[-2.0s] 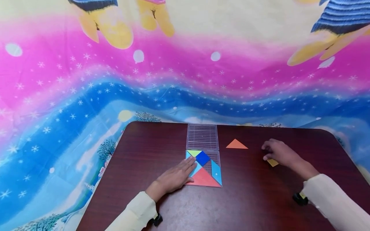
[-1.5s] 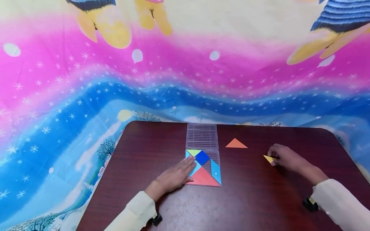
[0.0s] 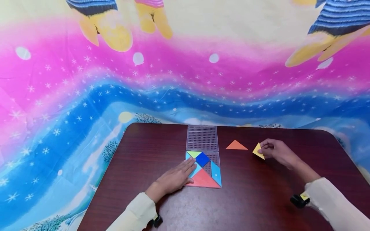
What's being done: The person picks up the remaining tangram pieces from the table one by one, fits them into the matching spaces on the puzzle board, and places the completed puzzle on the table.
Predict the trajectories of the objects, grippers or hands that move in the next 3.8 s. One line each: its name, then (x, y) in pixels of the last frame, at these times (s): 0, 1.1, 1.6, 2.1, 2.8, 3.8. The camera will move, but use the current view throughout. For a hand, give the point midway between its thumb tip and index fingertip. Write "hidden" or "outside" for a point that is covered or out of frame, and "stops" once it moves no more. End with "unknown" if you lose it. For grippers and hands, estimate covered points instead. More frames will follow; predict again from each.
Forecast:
small yellow triangle tangram piece: (258, 151) (239, 151) (230, 152) (221, 155) (210, 162) (207, 167)
right hand: (261, 149) (242, 150) (234, 150) (224, 153) (214, 161) (210, 165)

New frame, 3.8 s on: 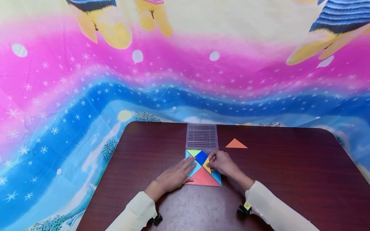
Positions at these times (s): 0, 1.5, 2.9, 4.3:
right hand: (210, 164) (210, 163) (212, 166) (236, 142)

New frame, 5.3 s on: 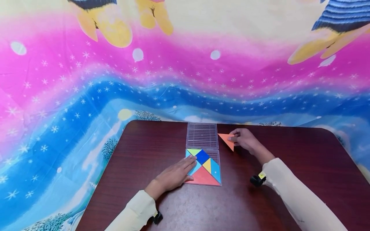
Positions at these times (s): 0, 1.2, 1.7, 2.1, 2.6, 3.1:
orange triangle tangram piece: (228, 141) (218, 146) (215, 149) (213, 151) stops
right hand: (231, 138) (220, 143) (217, 146) (215, 150) stops

